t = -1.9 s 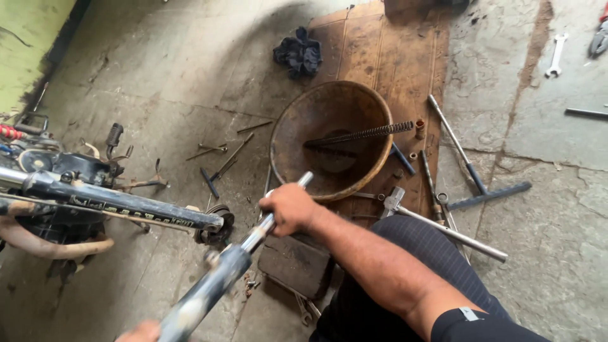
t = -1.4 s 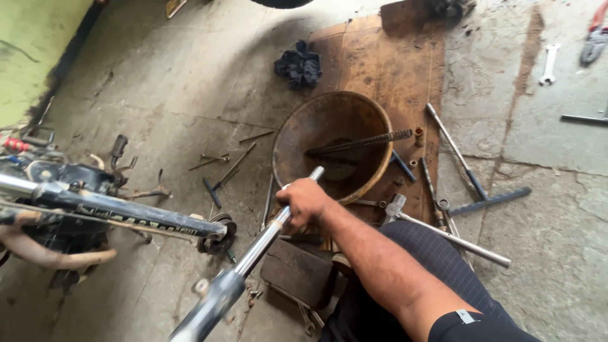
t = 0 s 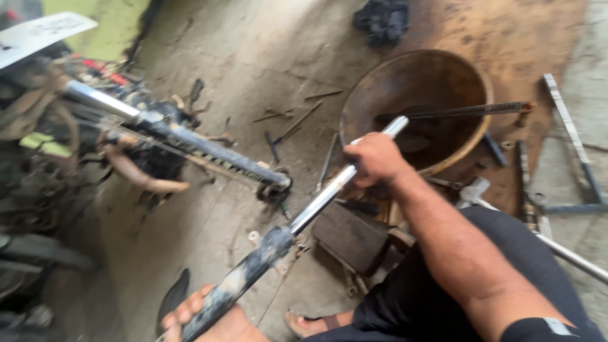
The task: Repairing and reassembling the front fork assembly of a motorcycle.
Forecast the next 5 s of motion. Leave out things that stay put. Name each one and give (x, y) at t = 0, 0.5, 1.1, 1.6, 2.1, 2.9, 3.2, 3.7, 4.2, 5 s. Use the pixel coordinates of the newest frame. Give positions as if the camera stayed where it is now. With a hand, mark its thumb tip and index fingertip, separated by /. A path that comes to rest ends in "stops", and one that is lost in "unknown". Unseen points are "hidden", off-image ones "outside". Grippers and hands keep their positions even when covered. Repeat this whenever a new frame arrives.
motorcycle fork leg with chrome tube: (261, 256) (256, 268) (274, 262) (282, 238) (262, 269) (287, 224) (266, 231) (267, 190) (301, 181) (258, 248)
left hand: (166, 323)/(174, 327) (178, 322)/(189, 321) outside (205, 289)/(213, 288) (178, 306)/(197, 313) (202, 281)/(201, 281) (167, 271)/(178, 292) (146, 227)/(155, 216) (223, 211)/(221, 195) (149, 292)/(161, 286)
right hand: (355, 180)/(353, 161) (357, 181)/(354, 163) (354, 192)/(349, 176) (346, 190)/(347, 177) (344, 187)/(348, 170) (337, 187)/(343, 174) (339, 179)/(348, 169) stops

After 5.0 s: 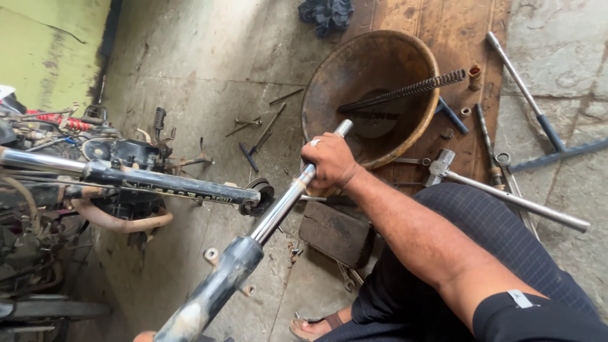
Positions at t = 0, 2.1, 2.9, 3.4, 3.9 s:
motorcycle fork leg with chrome tube: (228, 274) (251, 265) (266, 239) (248, 272) (246, 283)
right hand: (308, 176)/(311, 164) (314, 185)/(314, 172) (316, 189)/(318, 175) (318, 179)/(318, 167) (324, 179)/(323, 163)

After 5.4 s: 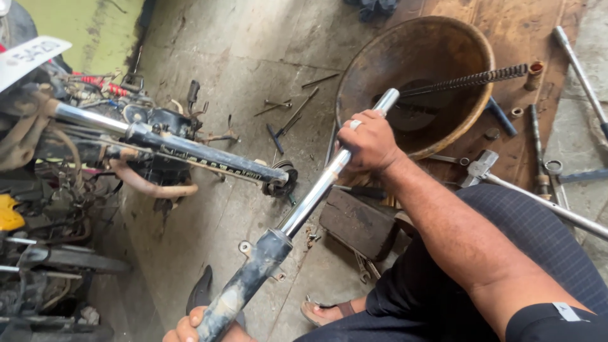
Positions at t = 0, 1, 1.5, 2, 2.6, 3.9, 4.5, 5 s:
motorcycle fork leg with chrome tube: (257, 268) (251, 260) (251, 263) (257, 256) (263, 264) (261, 260) (289, 229) (278, 222)
right hand: (342, 152)/(345, 143) (344, 134)/(346, 128) (345, 155)/(344, 143) (347, 156)/(341, 138) (344, 166)/(344, 150) (339, 164)/(340, 148) (340, 163)/(339, 150) (333, 161)/(334, 150)

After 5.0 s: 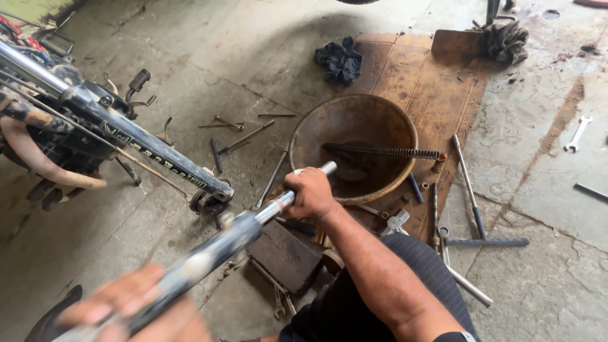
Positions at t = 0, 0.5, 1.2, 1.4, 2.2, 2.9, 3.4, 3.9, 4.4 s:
motorcycle fork leg with chrome tube: (226, 245) (225, 252) (262, 227) (229, 253) (250, 233) (247, 238) (206, 270) (188, 273) (240, 241)
left hand: (113, 323)/(106, 319) (107, 330)/(117, 336) (190, 298)/(180, 291) outside (168, 309)/(160, 295) (160, 315)/(151, 304) outside outside (138, 322)/(133, 312)
right hand: (287, 200)/(291, 190) (300, 204)/(301, 188) (300, 198)/(306, 184) (298, 192)/(307, 182) (293, 198)/(299, 186) (289, 205)/(294, 191) (299, 191)/(308, 180) (300, 205)/(300, 194) (290, 194)/(298, 186)

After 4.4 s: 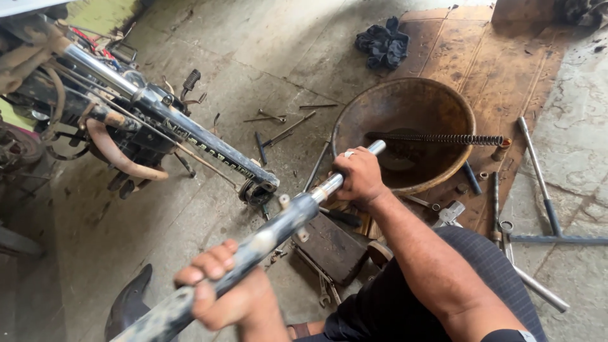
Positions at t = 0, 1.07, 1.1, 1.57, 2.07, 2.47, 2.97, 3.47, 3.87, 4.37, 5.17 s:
motorcycle fork leg with chrome tube: (285, 223) (303, 221) (303, 221) (250, 258) (238, 245) (266, 242) (273, 246) (248, 262) (263, 238) (272, 243) (278, 231)
left hand: (199, 288)/(195, 280) (235, 303)/(227, 292) (240, 303)/(230, 289) outside (102, 332)/(121, 339) (165, 309)/(172, 311) (167, 328)/(177, 332) (150, 310)/(156, 321) (159, 312)/(171, 312) (161, 325)/(173, 331) (188, 300)/(188, 300)
right hand: (334, 179)/(342, 171) (334, 178)/(345, 171) (335, 176)/(346, 170) (344, 173)/(351, 161) (346, 178)/(349, 162) (339, 178)/(344, 164) (344, 173)/(352, 162) (347, 186)/(344, 173) (344, 178)/(348, 161) (345, 178)/(348, 164) (345, 178)/(353, 163)

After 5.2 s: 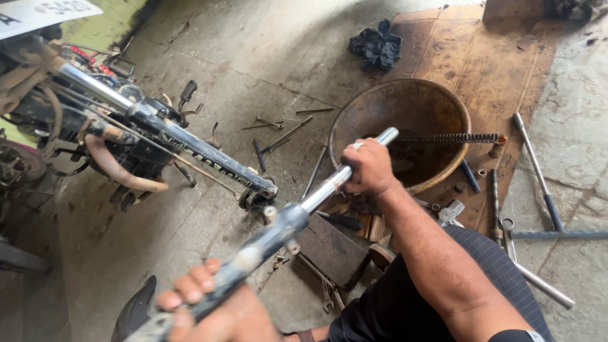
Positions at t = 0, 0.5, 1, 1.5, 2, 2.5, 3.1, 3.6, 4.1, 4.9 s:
motorcycle fork leg with chrome tube: (274, 236) (271, 246) (244, 262) (296, 222) (261, 256) (288, 230) (250, 246) (298, 218) (250, 268) (288, 228)
left hand: (184, 310)/(185, 309) (165, 337)/outside outside (223, 310)/(213, 298) outside (203, 312)/(205, 312) outside (230, 308)/(221, 296) (132, 327)/outside (212, 315)/(209, 303)
right hand: (341, 178)/(348, 163) (341, 171)/(349, 160) (340, 188)/(340, 174) (341, 182)/(343, 169) (343, 172)/(350, 160) (340, 169)/(348, 164) (342, 183)/(342, 169) (338, 184)/(343, 169) (347, 186)/(345, 172) (343, 182)/(343, 167)

